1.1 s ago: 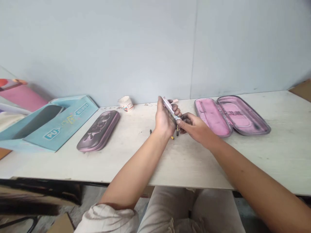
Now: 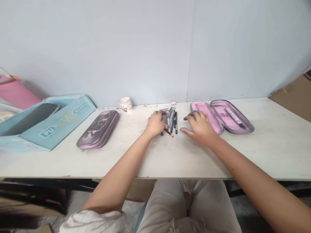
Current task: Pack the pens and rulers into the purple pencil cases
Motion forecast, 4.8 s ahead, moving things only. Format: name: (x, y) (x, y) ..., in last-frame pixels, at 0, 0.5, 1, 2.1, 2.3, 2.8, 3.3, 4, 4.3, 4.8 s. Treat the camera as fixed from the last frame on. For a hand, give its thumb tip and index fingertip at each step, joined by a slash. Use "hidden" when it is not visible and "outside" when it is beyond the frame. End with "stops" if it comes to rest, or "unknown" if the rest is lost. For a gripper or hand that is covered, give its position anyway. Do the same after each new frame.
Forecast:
short black pen: (159, 128) (159, 128) (184, 114) (232, 116) hidden hidden hidden hidden hidden hidden
pink pen: (169, 120) (169, 120) (169, 120) (169, 120) (169, 120) (170, 119) (172, 117) (163, 116) (170, 115) (178, 112)
left hand: (164, 118)/(167, 114) (153, 124)/(156, 123) (176, 107)/(181, 111) (225, 118)/(222, 114) (207, 119)/(207, 115) (170, 119)/(164, 117) (172, 119)/(174, 121) (159, 111)/(156, 111) (161, 113)/(159, 114) (157, 111)/(157, 119)
right hand: (182, 129)/(185, 120) (159, 135)/(163, 127) (193, 118)/(190, 119) (235, 122)/(235, 121) (238, 123)/(238, 123) (210, 116)/(209, 115) (175, 108)/(174, 103) (170, 119)/(173, 130) (176, 115)/(177, 115) (180, 114)/(182, 113)

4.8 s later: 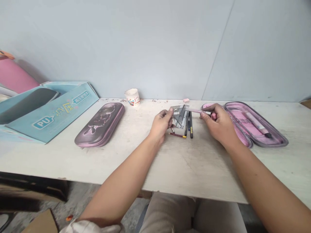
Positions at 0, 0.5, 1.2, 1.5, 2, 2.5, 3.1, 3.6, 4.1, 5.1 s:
pink pen: (198, 112) (200, 115) (202, 119) (203, 121) (202, 122) (203, 117) (205, 111) (211, 115) (199, 124) (194, 122)
left hand: (174, 108)/(172, 117) (167, 111)/(163, 111) (179, 118)/(175, 116) (178, 120)/(181, 113) (183, 125)/(187, 121) (181, 119)/(183, 113) (177, 118)/(179, 112) (180, 122)/(184, 118) (186, 127)/(190, 123) (181, 124)/(185, 121)
right hand: (202, 115)/(202, 113) (194, 126)/(194, 124) (190, 124)/(193, 123) (196, 116)/(195, 114) (195, 119)/(193, 115) (196, 116)/(200, 101) (202, 112)/(201, 110) (211, 115)/(207, 112) (204, 118)/(205, 126) (204, 120)/(201, 126)

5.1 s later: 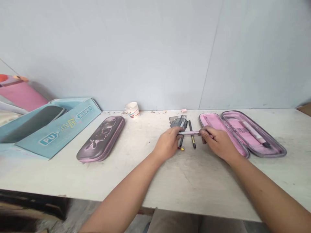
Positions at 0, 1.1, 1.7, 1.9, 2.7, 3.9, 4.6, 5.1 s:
pink pen: (191, 133) (194, 133) (194, 132) (192, 133) (181, 133) (202, 137) (241, 104) (248, 119)
left hand: (179, 135)/(183, 132) (179, 137)/(186, 131) (178, 136)/(184, 129) (178, 136)/(184, 129) (188, 135)/(191, 132) (200, 149)/(194, 156) (238, 128)/(236, 128) (254, 138)/(246, 130)
right hand: (200, 132)/(199, 136) (202, 131)/(204, 138) (199, 132)/(198, 134) (200, 131)/(202, 138) (194, 136)/(192, 138) (206, 129)/(203, 130) (239, 110)/(235, 116) (251, 119)/(254, 120)

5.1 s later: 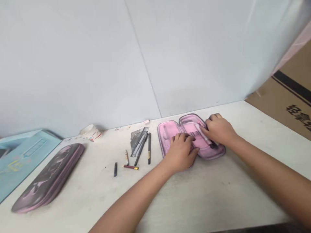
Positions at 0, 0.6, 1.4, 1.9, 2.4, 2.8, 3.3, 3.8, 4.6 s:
pink pen: (192, 131) (207, 140) stops
small black tube: (116, 170) (113, 174) (109, 183) (166, 168) hidden hidden hidden hidden hidden
red pencil with yellow end: (131, 167) (131, 167) (131, 167) (131, 167) (131, 167) (131, 167) (131, 167) (129, 165) (157, 145)
left hand: (199, 149)/(196, 140) (119, 164)/(124, 157) (99, 192)/(106, 188) (158, 179)/(166, 171) (200, 173)/(199, 155) (189, 178)/(193, 162) (122, 155)/(126, 149) (115, 151)/(122, 151) (124, 147)/(127, 153)
right hand: (202, 126)/(207, 125) (134, 161)/(139, 159) (106, 197)/(108, 188) (168, 181)/(171, 174) (205, 148)/(212, 147) (203, 153)/(210, 150) (146, 157)/(151, 153) (127, 168)/(130, 164) (154, 150)/(157, 145)

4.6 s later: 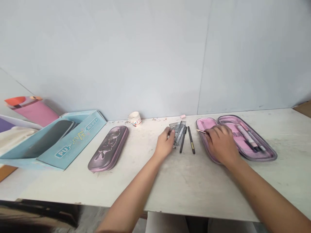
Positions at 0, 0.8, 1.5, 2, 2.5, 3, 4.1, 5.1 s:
red pencil with yellow end: (204, 132) (212, 123) (200, 139) (204, 143) (194, 140) (196, 139) (192, 139) (198, 142)
small pink pencil sharpener: (183, 116) (191, 112) (192, 138) (195, 141) (187, 137) (190, 139) (187, 137) (190, 139)
left hand: (174, 129)/(175, 135) (190, 109)/(192, 108) (195, 139)/(195, 137) (195, 144)/(200, 142) (191, 137)/(190, 135) (195, 138)/(194, 138) (192, 137)/(189, 137) (195, 142)/(194, 139)
right hand: (204, 135)/(204, 132) (212, 126)/(209, 125) (202, 139)/(198, 139) (201, 140)/(203, 149) (198, 139)/(201, 146) (204, 144)/(204, 146) (196, 140)/(199, 144) (198, 143)/(199, 146)

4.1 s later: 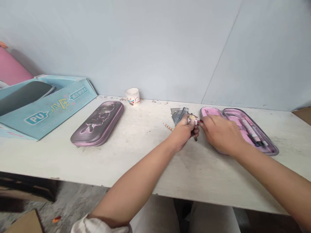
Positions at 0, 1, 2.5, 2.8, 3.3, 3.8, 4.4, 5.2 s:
red pencil with yellow end: (201, 122) (207, 126) (222, 116) (242, 111) (244, 122) (245, 132) stops
small pink pencil sharpener: (193, 120) (195, 124) (202, 122) (223, 120) (211, 120) (114, 120) (84, 106) (115, 106)
white paper cup: (133, 97) (133, 97) (133, 97) (133, 97) (133, 97) (133, 97) (128, 114) (131, 117)
left hand: (198, 122)/(195, 121) (200, 127)/(200, 124) (208, 125)/(204, 121) (233, 123)/(225, 119) (220, 122)/(213, 120) (120, 119)/(120, 118) (85, 107)/(92, 106) (119, 106)/(124, 104)
right hand: (202, 126)/(204, 131) (204, 128)/(203, 133) (215, 121)/(209, 117) (235, 114)/(232, 113) (230, 119)/(231, 117) (158, 107)/(159, 106) (129, 114)/(132, 113) (134, 120)/(137, 118)

